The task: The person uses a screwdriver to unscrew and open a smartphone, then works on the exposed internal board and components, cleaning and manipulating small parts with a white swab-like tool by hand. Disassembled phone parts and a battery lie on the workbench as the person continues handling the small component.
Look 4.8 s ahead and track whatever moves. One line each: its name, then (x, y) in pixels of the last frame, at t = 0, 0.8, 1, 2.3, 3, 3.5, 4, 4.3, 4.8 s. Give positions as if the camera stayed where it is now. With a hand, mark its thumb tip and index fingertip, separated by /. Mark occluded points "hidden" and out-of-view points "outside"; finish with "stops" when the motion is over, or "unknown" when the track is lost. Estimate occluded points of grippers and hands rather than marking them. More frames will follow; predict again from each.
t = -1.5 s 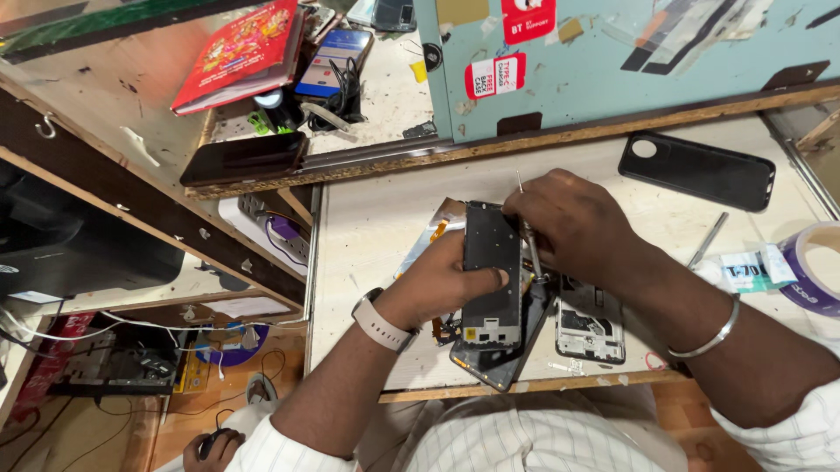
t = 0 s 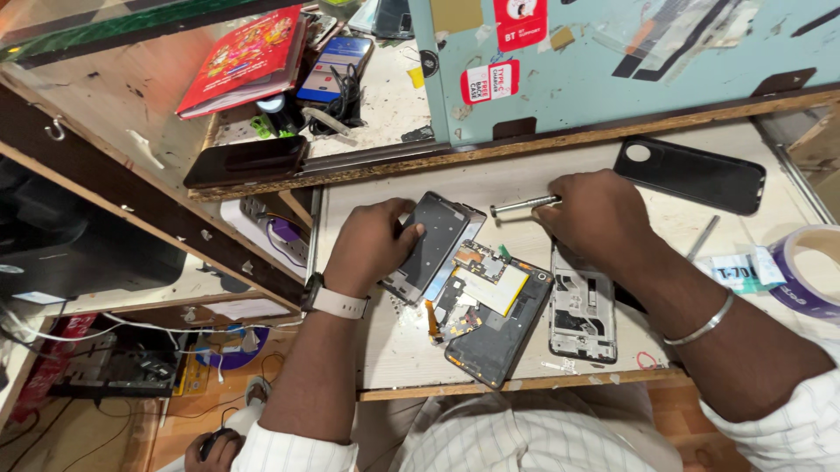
silver precision screwdriver: (530, 203) (497, 203) (497, 203) (497, 203) (497, 203) (501, 211) (506, 207) (511, 199) (490, 227)
small phone circuit board: (480, 261) (442, 199) (382, 202) (417, 196) (452, 217) (442, 225) (448, 224) (424, 201) (463, 197)
left hand: (424, 228)/(413, 206) (430, 199)/(423, 198) (372, 190)/(369, 193) (410, 184)/(405, 188) (444, 205)/(437, 207) (440, 215)/(436, 213) (443, 213)/(440, 215) (417, 192)/(422, 194) (455, 197)/(458, 184)
right hand: (538, 216)/(557, 210) (586, 134)/(594, 132) (517, 205)/(522, 198) (524, 189)/(524, 172) (520, 216)/(518, 197) (514, 227)/(513, 205) (530, 213)/(514, 199) (527, 205)/(517, 191) (515, 145)/(486, 142)

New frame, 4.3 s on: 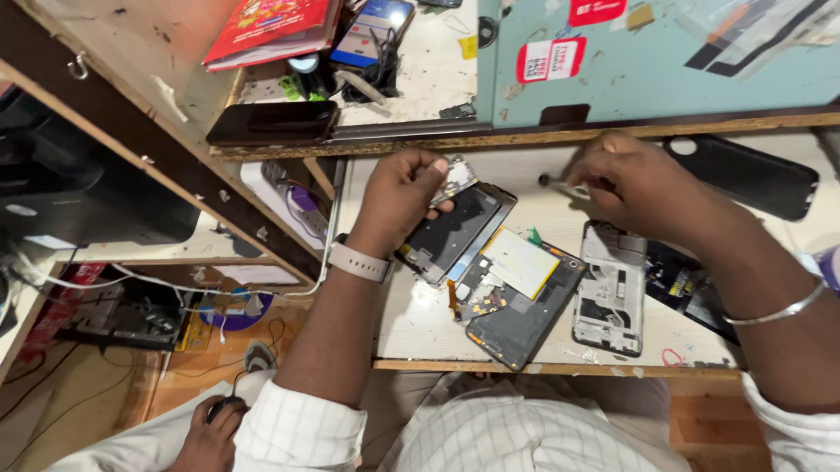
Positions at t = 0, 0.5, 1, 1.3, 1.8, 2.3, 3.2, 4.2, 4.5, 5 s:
silver precision screwdriver: (567, 189) (539, 220) stops
small phone circuit board: (453, 180) (498, 181) (481, 170) (516, 196) (514, 193) (527, 192) (515, 182) (520, 192) (524, 200) (455, 138)
left hand: (447, 167)/(452, 171) (493, 179)/(497, 164) (465, 185)/(468, 152) (492, 210)/(505, 174) (490, 190)/(493, 184) (493, 181)/(501, 179) (491, 192)/(498, 167) (499, 197)/(499, 200) (459, 161)/(464, 166) (436, 144)/(441, 133)
right hand: (584, 198)/(572, 181) (580, 121)/(540, 115) (543, 227)/(538, 190) (537, 206)/(532, 178) (538, 198)/(523, 181) (553, 202)/(558, 189) (534, 212)/(537, 153) (541, 182)/(542, 181) (545, 184)/(543, 191) (511, 201)/(513, 182)

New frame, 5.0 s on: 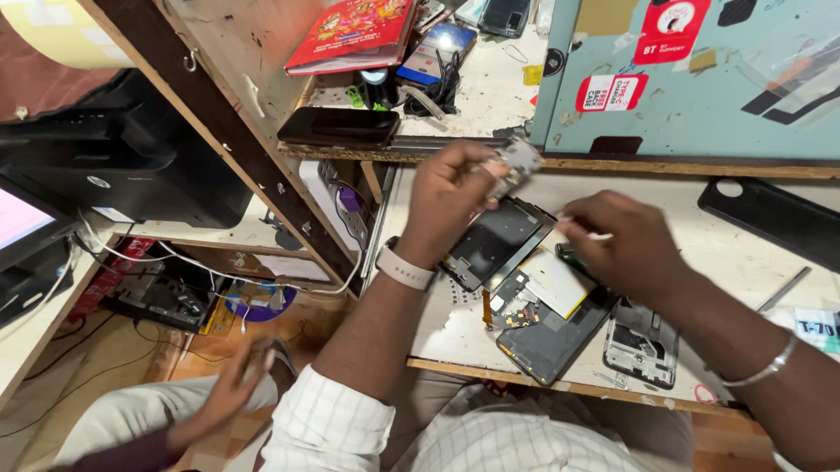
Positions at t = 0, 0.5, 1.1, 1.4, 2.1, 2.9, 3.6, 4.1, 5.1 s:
small phone circuit board: (512, 167) (470, 143) (491, 182) (525, 203) (531, 212) (532, 218) (522, 197) (528, 202) (533, 200)
orange and white toothbrush: hidden hidden (627, 186) (624, 196) (620, 199) (605, 207) (654, 193) (641, 198) (629, 210)
left hand: (494, 170)/(499, 161) (459, 148)/(462, 152) (485, 177)/(483, 170) (516, 204)/(530, 178) (521, 222)/(545, 192) (527, 227)/(549, 201) (521, 205)/(526, 164) (524, 213)/(538, 179) (523, 216)/(539, 179)
right hand: (559, 229)/(562, 211) (455, 240)/(446, 235) (599, 206)/(594, 172) (586, 231)/(561, 193) (569, 216)/(570, 203) (568, 236)/(562, 222) (589, 192)/(599, 178) (574, 205)/(582, 194) (562, 224)/(568, 211)

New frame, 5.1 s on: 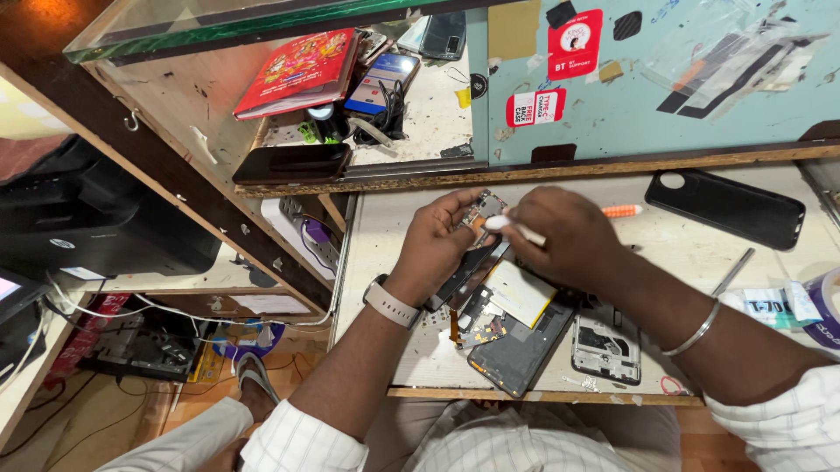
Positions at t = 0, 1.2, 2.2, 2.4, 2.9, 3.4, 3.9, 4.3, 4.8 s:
small phone circuit board: (483, 214) (488, 229) (490, 229) (491, 227) (490, 228) (490, 229) (489, 227) stops
orange and white toothbrush: (564, 216) (558, 222) (559, 227) (557, 224) (576, 210) (568, 218) (544, 232) (544, 230) (563, 213)
left hand: (475, 230)/(487, 192) (483, 241)/(493, 212) (488, 240)/(496, 212) (484, 239)/(494, 210) (480, 243)/(492, 213) (487, 239)/(496, 211) (488, 239)/(499, 212) (482, 236)/(496, 209) (475, 237)/(489, 206)
right hand: (510, 236)/(514, 222) (509, 260)/(511, 246) (508, 261)/(510, 248) (510, 258)/(511, 243) (520, 245)/(518, 234) (517, 250)/(517, 236) (500, 263)/(502, 251) (503, 262)/(500, 249) (516, 248)/(515, 234)

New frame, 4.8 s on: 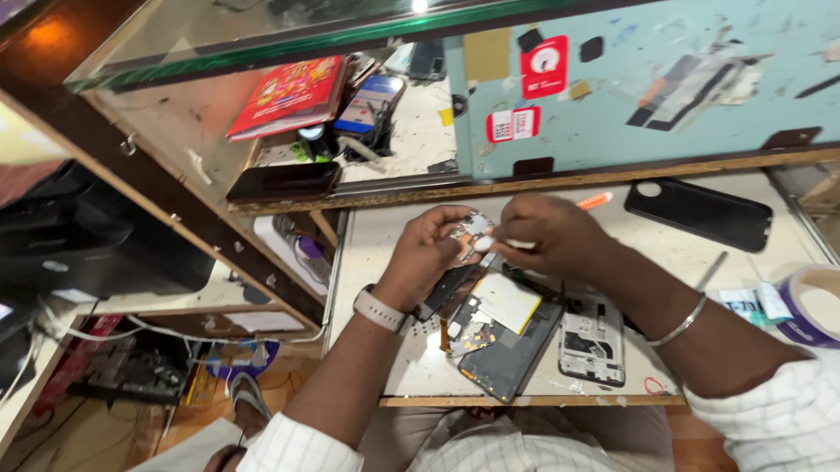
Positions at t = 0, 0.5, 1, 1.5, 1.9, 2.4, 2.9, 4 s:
small phone circuit board: (471, 232) (475, 232) (474, 236) (474, 243) (468, 245) (471, 240) (479, 228) (491, 232)
orange and white toothbrush: (543, 220) (557, 214) (536, 228) (558, 212) (563, 210) (542, 216) (528, 228) (526, 230)
left hand: (462, 245)/(474, 216) (463, 244)/(475, 213) (470, 246)/(482, 216) (475, 250)/(481, 223) (468, 249)/(461, 207) (462, 236)/(457, 203) (471, 233)/(465, 204) (490, 247)/(491, 212)
right hand: (500, 255)/(499, 242) (504, 246)/(502, 234) (492, 254)/(490, 241) (511, 214)/(516, 198) (508, 226)/(514, 206) (502, 243)/(510, 219) (504, 237)/(504, 211) (502, 242)/(507, 227)

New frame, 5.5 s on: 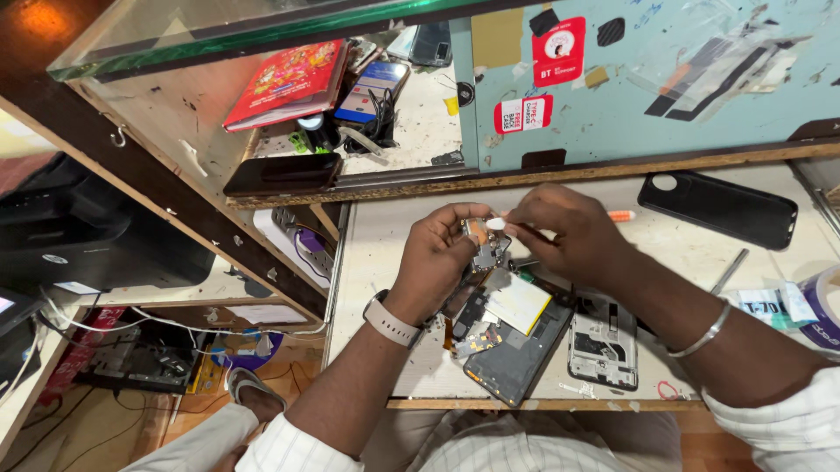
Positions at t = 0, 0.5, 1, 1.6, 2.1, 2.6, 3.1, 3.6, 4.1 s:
small phone circuit board: (487, 244) (487, 247) (491, 255) (486, 243) (488, 246) (492, 234) (468, 235) (488, 236) (490, 237)
orange and white toothbrush: (560, 219) (564, 216) (548, 228) (547, 230) (580, 213) (546, 229) (561, 228) stops
left hand: (477, 242)/(490, 214) (481, 245)/(494, 220) (481, 243)/(494, 218) (487, 247)/(492, 208) (479, 247)/(476, 196) (489, 235)/(486, 207) (468, 225)/(470, 213) (486, 243)/(492, 217) (488, 244)/(492, 211)
right hand: (506, 239)/(507, 229) (506, 237)/(510, 228) (506, 240)/(508, 229) (504, 243)/(506, 231) (512, 229)/(527, 199) (506, 229)/(508, 218) (506, 227)/(520, 218) (509, 232)/(511, 219) (507, 233)/(510, 219)

